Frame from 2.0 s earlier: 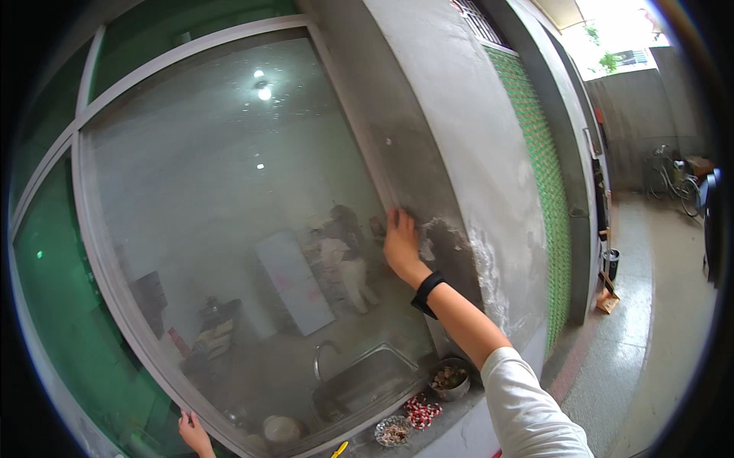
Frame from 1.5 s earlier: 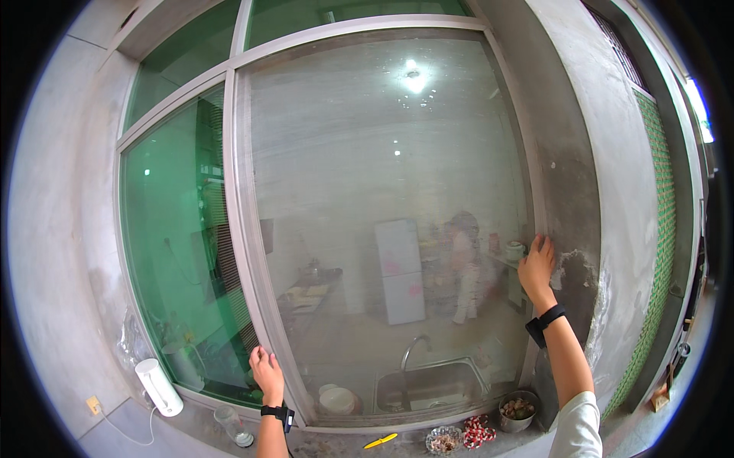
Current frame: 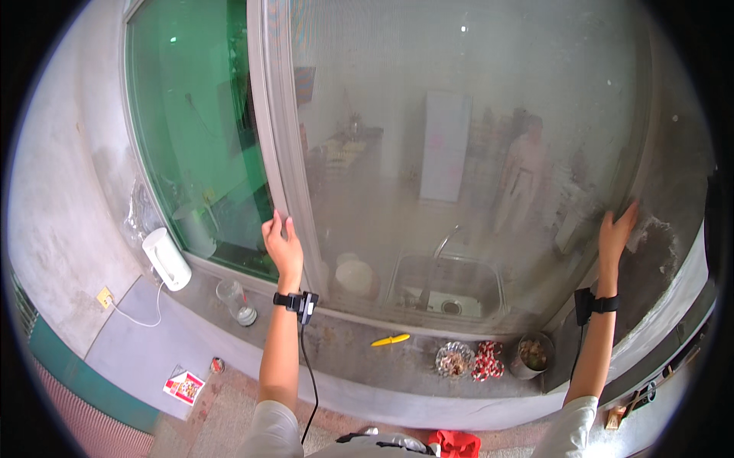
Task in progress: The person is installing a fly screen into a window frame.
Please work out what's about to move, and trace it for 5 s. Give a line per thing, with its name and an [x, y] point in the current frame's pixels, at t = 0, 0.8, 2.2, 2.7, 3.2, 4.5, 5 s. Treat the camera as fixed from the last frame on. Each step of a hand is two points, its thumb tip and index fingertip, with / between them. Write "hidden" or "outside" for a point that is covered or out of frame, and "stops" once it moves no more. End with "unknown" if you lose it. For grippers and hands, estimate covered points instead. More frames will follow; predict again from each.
framed mesh fly screen: [464, 132] [487, 135] [477, 68] [462, 66] [459, 68] [431, 239] [387, 239]
left hand: [288, 218]/[277, 210] [276, 196]/[264, 182] [283, 203]/[284, 217] [269, 202]/[277, 222] [267, 211]/[275, 231] [239, 210]/[246, 211] [213, 235]/[208, 213]
right hand: [613, 209]/[633, 198] [607, 207]/[631, 195] [614, 209]/[636, 189] [612, 197]/[630, 182] [616, 202]/[633, 186] [615, 181]/[627, 166] unknown

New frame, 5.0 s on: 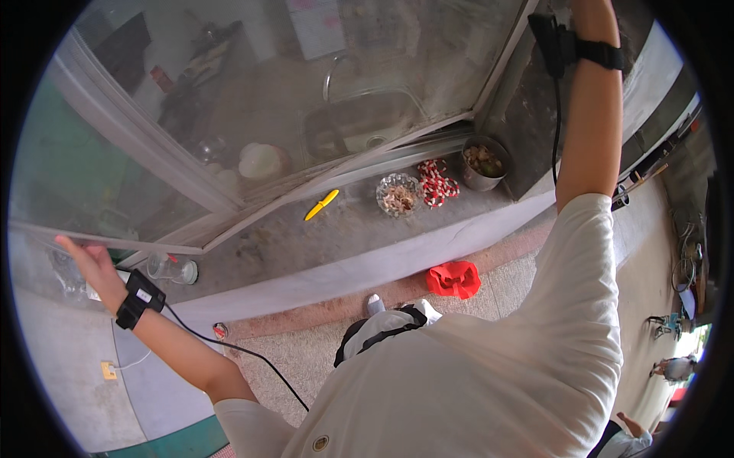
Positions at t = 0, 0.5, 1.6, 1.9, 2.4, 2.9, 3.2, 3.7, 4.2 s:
framed mesh fly screen: [247, 97] [342, 71] [660, 408] [669, 378] [698, 306] [702, 265] [696, 232] [693, 199] [695, 189]
left hand: [78, 241]/[70, 223] [94, 250]/[68, 235] [496, 282]/[497, 264] [531, 275]/[528, 271] [580, 248]/[574, 256] [615, 217]/[608, 226] [598, 219]/[592, 227] [596, 186]/[591, 188] [636, 105]/[626, 89]

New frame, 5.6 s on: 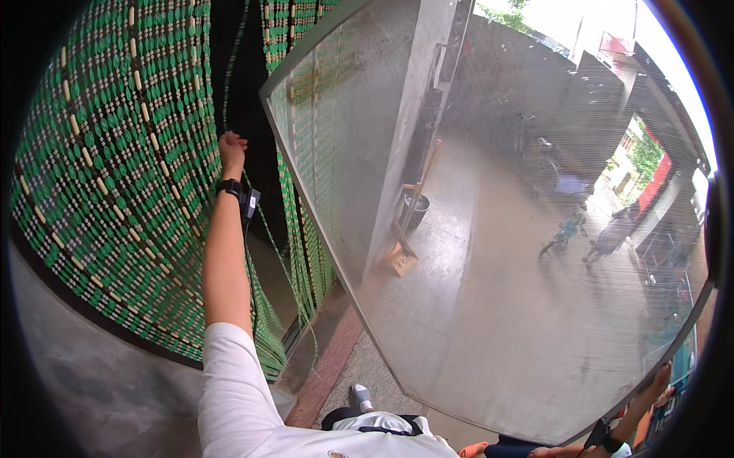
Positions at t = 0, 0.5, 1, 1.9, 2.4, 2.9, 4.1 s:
framed mesh fly screen: [487, 212] [436, 221] [384, 250] [319, 231] [269, 212] [271, 165] [141, 147]
green beaded door curtain: [155, 189] [120, 211] [91, 184] [77, 258] [94, 327] [164, 332] hidden
left hand: [231, 128]/[238, 131] [171, 154]/[167, 159] [137, 175]/[134, 182] [102, 193]/[101, 196] [81, 217]/[83, 219] [72, 239]/[71, 251] [70, 245]/[66, 249]
right hand: [661, 368]/[663, 360] [602, 302]/[602, 305] [501, 256]/[504, 258] [254, 147]/[263, 150] [207, 120]/[211, 119] [206, 90]/[211, 93] [154, 113]/[158, 112]

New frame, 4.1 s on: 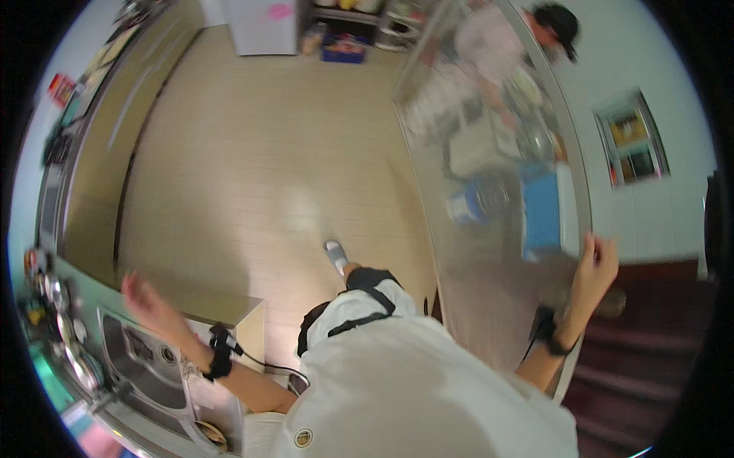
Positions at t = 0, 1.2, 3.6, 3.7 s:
framed mesh fly screen: [499, 183] [97, 62] hidden hidden
left hand: [143, 288]/[130, 281] [112, 185]/[121, 189] unknown

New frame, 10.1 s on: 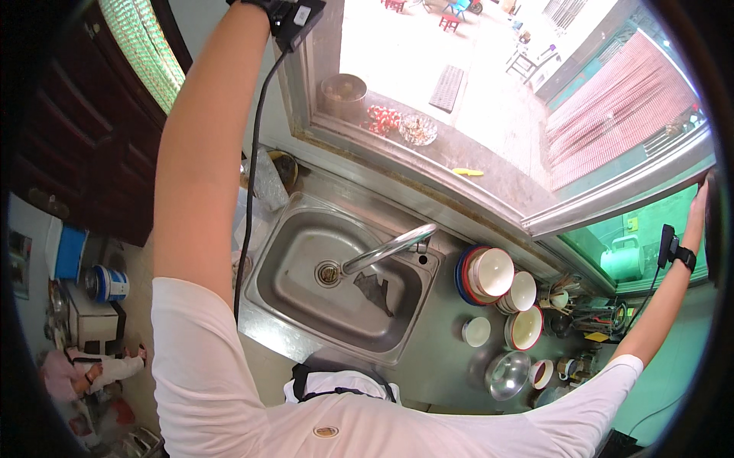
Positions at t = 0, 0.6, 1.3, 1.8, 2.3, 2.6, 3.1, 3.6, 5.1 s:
framed mesh fly screen: [493, 92] outside outside hidden outside outside outside hidden outside

